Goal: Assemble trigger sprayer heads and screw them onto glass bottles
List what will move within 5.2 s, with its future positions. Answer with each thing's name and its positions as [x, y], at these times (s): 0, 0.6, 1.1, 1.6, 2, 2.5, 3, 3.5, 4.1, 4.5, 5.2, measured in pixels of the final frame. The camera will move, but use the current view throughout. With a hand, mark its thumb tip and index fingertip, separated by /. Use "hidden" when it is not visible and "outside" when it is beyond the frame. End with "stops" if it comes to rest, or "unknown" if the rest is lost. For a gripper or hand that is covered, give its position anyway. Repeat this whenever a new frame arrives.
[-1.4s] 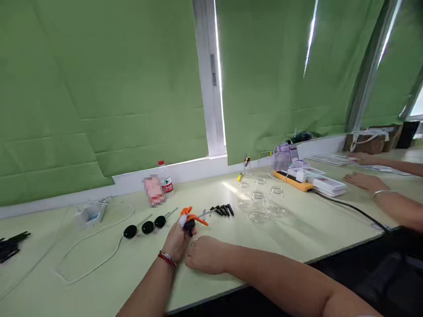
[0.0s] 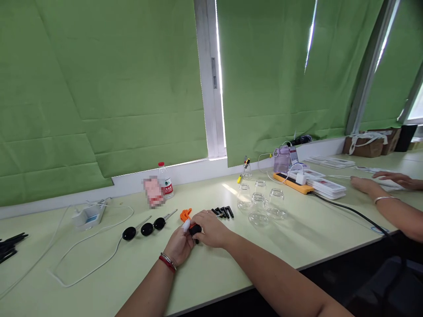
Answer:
black sprayer head with orange trigger and dip tube: [195, 230] [198, 236] [193, 229] [190, 227] [188, 230] [186, 228] [188, 227] [187, 227] [187, 223] [189, 215] [189, 216]
black nozzle tube: [231, 212] [231, 212] [230, 211] [229, 210] [229, 210] [209, 226] [207, 228] [207, 229] [204, 229] [202, 229] [205, 233]
left hand: [194, 221]/[197, 221] [196, 222]/[203, 228] [199, 226]/[199, 229] [198, 226]/[197, 226] [194, 223]/[194, 223] [190, 220]/[191, 219] [199, 230]/[195, 221] [199, 234]/[194, 223] [192, 228]/[184, 215] [200, 231]/[186, 207] [193, 221]/[190, 210]
right hand: [195, 237]/[191, 227] [199, 240]/[191, 234] [218, 201]/[215, 199] [231, 210]/[230, 207] [234, 213]/[230, 209] [211, 229]/[203, 226] [209, 233]/[202, 231] [209, 234]/[201, 232] [205, 234]/[194, 227] [198, 231]/[194, 224] [201, 230]/[197, 230]

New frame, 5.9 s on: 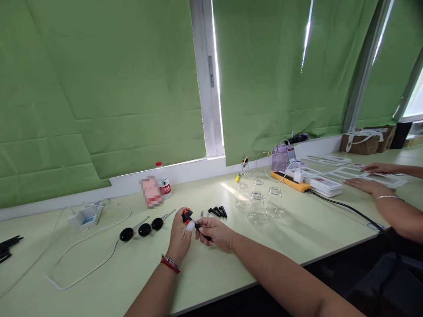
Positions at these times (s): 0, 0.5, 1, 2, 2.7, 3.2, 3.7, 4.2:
black sprayer head with orange trigger and dip tube: [187, 215] [188, 215] [187, 216] [189, 218] [192, 217] [196, 226] [196, 227] [192, 225]
left hand: [191, 222]/[187, 208] [192, 221]/[188, 207] [192, 222]/[187, 208] [192, 222]/[188, 208] [204, 231]/[192, 207] [209, 242]/[196, 210] [209, 242]/[197, 212] [201, 239]/[192, 210]
right hand: [198, 230]/[193, 229] [199, 228]/[194, 227] [200, 227]/[200, 223] [200, 226]/[201, 223] [201, 223]/[200, 223] [198, 230]/[192, 227] [197, 231]/[191, 231] [212, 219]/[207, 217]

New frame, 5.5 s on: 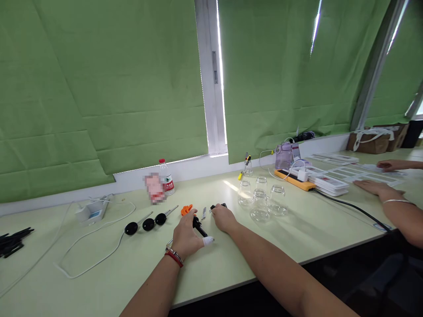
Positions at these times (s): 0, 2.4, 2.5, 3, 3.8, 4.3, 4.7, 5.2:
black sprayer head with orange trigger and dip tube: [196, 223] hidden [197, 231] [197, 232] [197, 232] [197, 231] [196, 230] [195, 225]
right hand: [215, 215]/[214, 218] [203, 232]/[199, 235] [203, 232]/[199, 235] [201, 234]/[200, 237] [201, 235]/[200, 236] [200, 235]/[203, 234] [200, 232]/[206, 233] [202, 223]/[204, 233]

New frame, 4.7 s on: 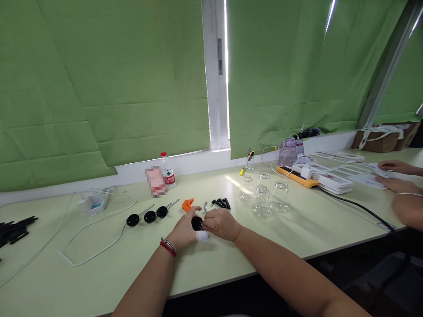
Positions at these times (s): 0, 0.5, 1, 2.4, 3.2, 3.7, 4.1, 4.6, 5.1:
black sprayer head with orange trigger and dip tube: [197, 224] [196, 218] [198, 218] [198, 219] [199, 219] [199, 220] [200, 219] [189, 217] [188, 215]
black nozzle tube: hidden [202, 228] [203, 228] [204, 229] [205, 230] [206, 230] [204, 227] [210, 214] [208, 214]
left hand: [205, 236]/[203, 210] [206, 234]/[199, 204] [207, 235]/[200, 205] [209, 237]/[202, 207] [208, 237]/[202, 207] [209, 237]/[203, 208] [209, 234]/[202, 205] [198, 213]/[189, 202] [194, 208]/[191, 205]
right hand: [201, 226]/[207, 227] [203, 217]/[205, 226] [203, 218]/[205, 225] [206, 223]/[206, 227] [206, 224]/[206, 229] [204, 226]/[205, 228] [202, 230]/[210, 233] [208, 219]/[204, 216] [207, 217]/[203, 211]

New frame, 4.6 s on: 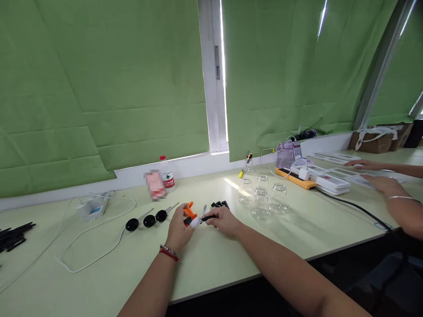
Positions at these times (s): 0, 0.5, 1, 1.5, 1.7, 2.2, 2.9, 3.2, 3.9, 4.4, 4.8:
black sprayer head with orange trigger and dip tube: [188, 220] [187, 218] [188, 218] [204, 188] [211, 188] [215, 191] stops
black nozzle tube: [209, 217] [207, 217] [206, 220] [215, 192] [220, 191] [222, 194] [226, 198] stops
orange trigger lever: hidden hidden hidden hidden hidden hidden hidden hidden [189, 209] [196, 203] [206, 209]
left hand: [197, 217]/[188, 205] [193, 211]/[190, 208] [196, 214]/[192, 207] [184, 215]/[183, 212] [184, 220]/[185, 215] [167, 214]/[169, 210] [165, 219]/[165, 214] [164, 221]/[163, 214] [169, 219]/[168, 215] [168, 220]/[171, 221] [169, 221]/[165, 216]
right hand: [207, 222]/[203, 219] [206, 220]/[203, 215] [207, 224]/[202, 224] [218, 195]/[217, 198] [223, 192]/[223, 196] [225, 196]/[227, 198] [210, 201]/[208, 201] [194, 211]/[197, 216] [198, 212]/[197, 215] [202, 207]/[202, 211] [210, 210]/[211, 206]

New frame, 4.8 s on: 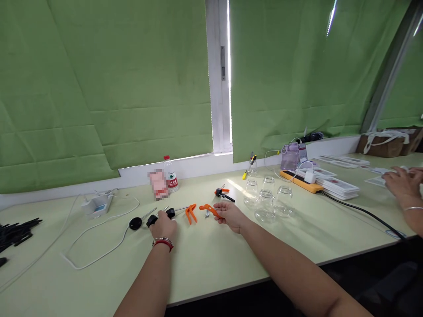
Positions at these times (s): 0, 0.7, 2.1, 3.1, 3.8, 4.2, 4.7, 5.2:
black sprayer cap with dip tube: [170, 213] [169, 208] [190, 211] [194, 215] [198, 221] stops
orange trigger lever: [210, 210] [211, 207] [209, 204] [206, 211] [205, 217] stops
left hand: [172, 220]/[168, 216] [173, 215]/[160, 205] [192, 219]/[189, 207] [197, 222]/[193, 212] [196, 214]/[198, 210] stops
right hand: [214, 211]/[215, 207] [217, 209]/[215, 206] [218, 210]/[215, 205] [211, 214]/[211, 213] [209, 217]/[210, 218] stops

